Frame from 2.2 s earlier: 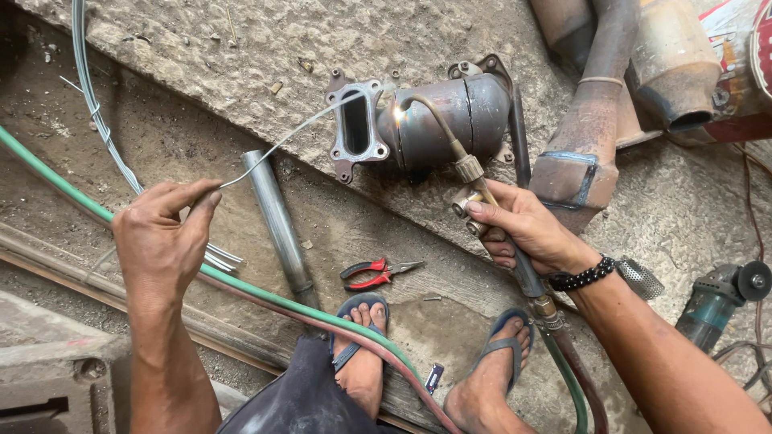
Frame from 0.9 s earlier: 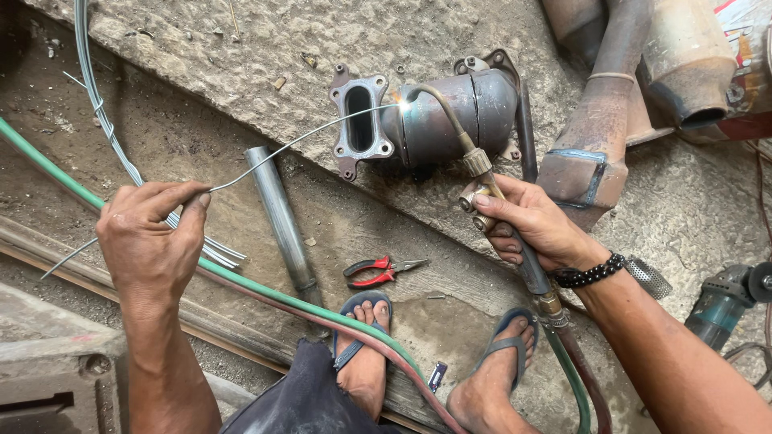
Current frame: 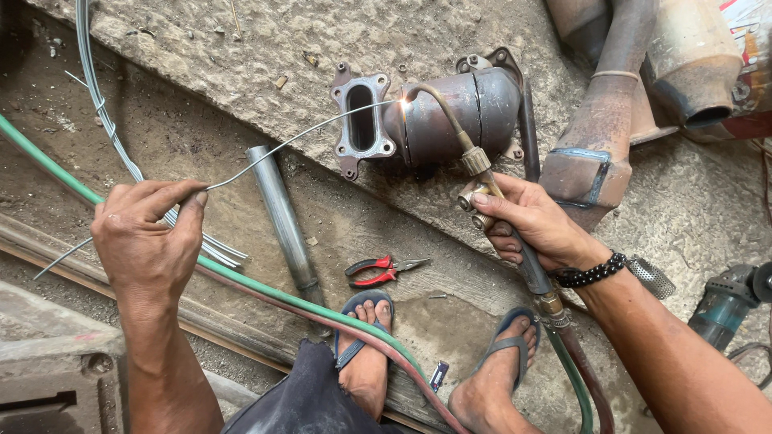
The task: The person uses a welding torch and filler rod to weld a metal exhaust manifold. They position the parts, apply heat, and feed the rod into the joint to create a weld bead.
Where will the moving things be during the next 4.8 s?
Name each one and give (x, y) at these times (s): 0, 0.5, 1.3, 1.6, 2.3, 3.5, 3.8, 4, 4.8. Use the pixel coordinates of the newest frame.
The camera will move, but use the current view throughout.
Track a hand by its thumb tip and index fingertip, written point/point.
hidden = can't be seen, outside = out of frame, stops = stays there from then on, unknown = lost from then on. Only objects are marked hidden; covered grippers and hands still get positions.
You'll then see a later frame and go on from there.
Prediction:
brass gas welding torch: (487, 184) (489, 184) (486, 184) (486, 184) (486, 183) (486, 183) (518, 180) (551, 197) (506, 239)
thin metal filler rod: (238, 175) (240, 176) (238, 176) (238, 174) (237, 173) (234, 173) (237, 165) (279, 163) (313, 181)
left hand: (203, 193)/(202, 184) (204, 192)/(204, 185) (204, 192)/(205, 184) (204, 192)/(204, 183) (203, 189)/(203, 181) (201, 189)/(198, 179) (203, 187)/(206, 176) (250, 189)/(250, 181) (289, 198)/(294, 192)
right hand: (472, 202)/(474, 200) (473, 202)/(473, 199) (471, 202)/(474, 200) (471, 203)/(472, 200) (471, 203)/(472, 200) (470, 202)/(471, 200) (499, 202)/(490, 190) (529, 215)/(528, 211) (491, 255)/(512, 261)

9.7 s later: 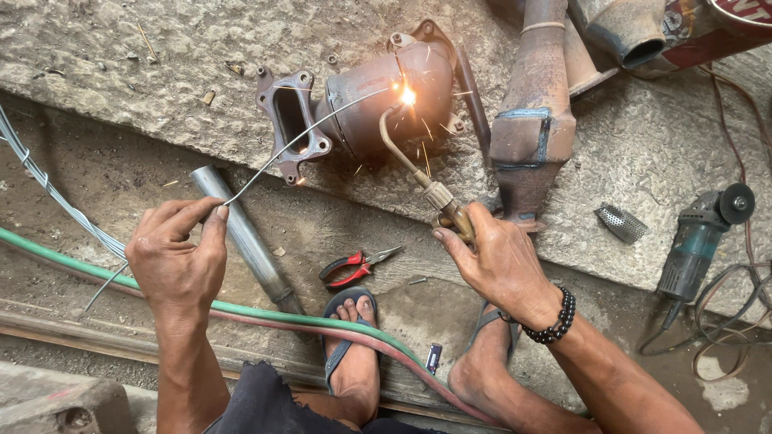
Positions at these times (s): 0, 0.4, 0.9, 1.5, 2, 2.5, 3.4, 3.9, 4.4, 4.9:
brass gas welding torch: (454, 213) (454, 214) (455, 214) (455, 214) (602, 225) (684, 265) (652, 275) (635, 280) (613, 277) (617, 275)
thin metal filler rod: (244, 188) (238, 184) (223, 174) (220, 173) (156, 152) (165, 168) stops
red-handled needle-nose pliers: (359, 264) (359, 264) (359, 264) (359, 264) (359, 264) (367, 267) (255, 229) (271, 213) (292, 206) (287, 212)
left hand: (223, 206)/(221, 200) (214, 205)/(214, 198) (200, 202)/(200, 196) (196, 201)/(195, 195) (164, 199)/(122, 177) (366, 277)/(356, 263) (254, 245)/(263, 234) (268, 221)/(283, 212) (287, 239)/(294, 204) (286, 237)/(282, 217)
right hand: (440, 236)/(471, 236) (439, 235)/(471, 236) (440, 235)/(472, 237) (441, 236)/(473, 237) (577, 259)/(566, 239) (657, 291)/(639, 271) (633, 300)/(616, 287) (618, 307)/(602, 297) (601, 306)/(592, 304) (605, 303)/(596, 303)

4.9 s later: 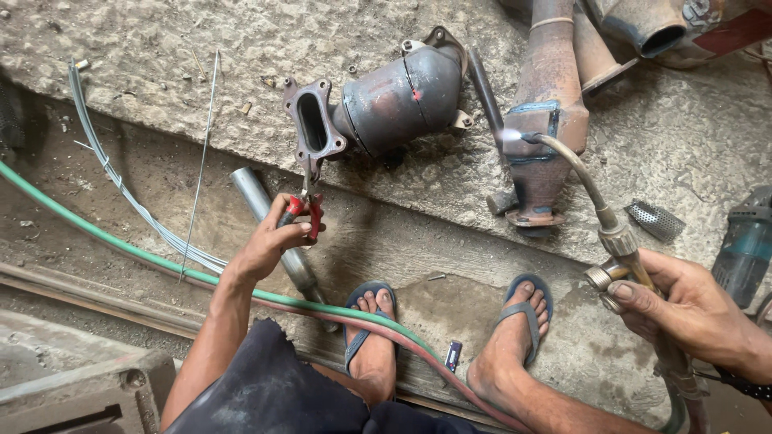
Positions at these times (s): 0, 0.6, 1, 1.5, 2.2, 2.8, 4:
red-handled needle-nose pliers: (306, 203) (288, 196) (244, 180) (257, 171) (262, 152) (265, 136) (300, 187)
flanged cylindrical exhaust manifold: (381, 106) (382, 102) (381, 102) (381, 103) (384, 103) (387, 105) (384, 86)
left hand: (308, 228)/(306, 210) (273, 226)/(281, 212) (225, 202)/(239, 191) (233, 186)/(237, 189) (265, 136)/(268, 132) (268, 136)/(255, 143) (312, 208)/(288, 224)

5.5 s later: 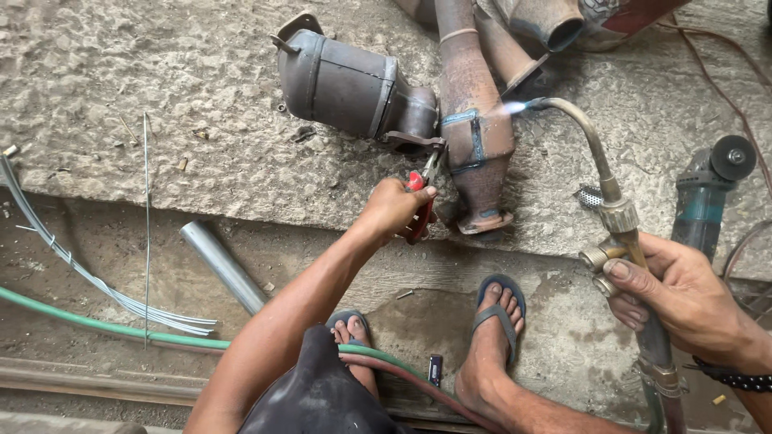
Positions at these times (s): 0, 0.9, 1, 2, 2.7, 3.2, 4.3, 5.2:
brass gas welding torch: (628, 244) (600, 212) (588, 197) (421, 120) (416, 125) stops
thin metal filler rod: (147, 227) (147, 227) (147, 227) (225, 214) (285, 190) stops
red-handled needle-nose pliers: (421, 184) (371, 241) (367, 247) stops
left hand: (435, 188)/(430, 209) (375, 259)/(346, 219) (302, 233)/(286, 203) (217, 236)/(223, 223) (270, 219)/(278, 216) (274, 215)/(281, 212) stops
right hand: (609, 270)/(603, 268) (602, 240)/(575, 225) (587, 217)/(570, 219) (420, 133)/(417, 150) (411, 136)/(414, 152) (408, 137)/(417, 158) stops

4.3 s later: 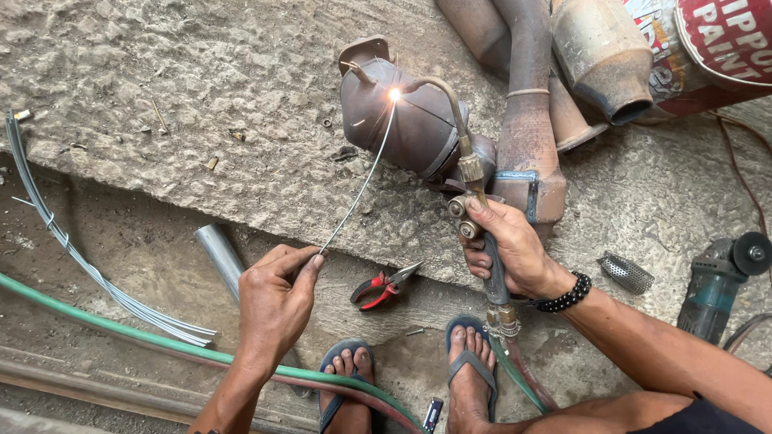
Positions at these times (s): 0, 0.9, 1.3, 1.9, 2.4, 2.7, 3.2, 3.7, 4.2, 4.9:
brass gas welding torch: (476, 193) (477, 193) (477, 194) (477, 194) (476, 195) (475, 195) (475, 195) (525, 203) (560, 229) (546, 226)
thin metal filler rod: (335, 234) (336, 233) (336, 234) (336, 232) (336, 231) (332, 232) (334, 232) (346, 236) (344, 225) (339, 216)
left hand: (319, 258)/(325, 255) (320, 258)/(326, 254) (320, 258)/(326, 254) (321, 256)/(327, 251) (321, 257)/(327, 251) (318, 257)/(324, 251) (319, 259)/(326, 255) (325, 264)/(333, 257) (331, 242)/(336, 233) (325, 228)/(332, 227)
right hand: (469, 203)/(472, 223) (471, 205)/(472, 225) (471, 205)/(472, 224) (472, 207)/(470, 224) (470, 207)/(467, 224) (469, 207)/(467, 222) (470, 208)/(469, 225) (523, 220)/(505, 229) (551, 247)/(542, 254) (540, 243)/(537, 253)

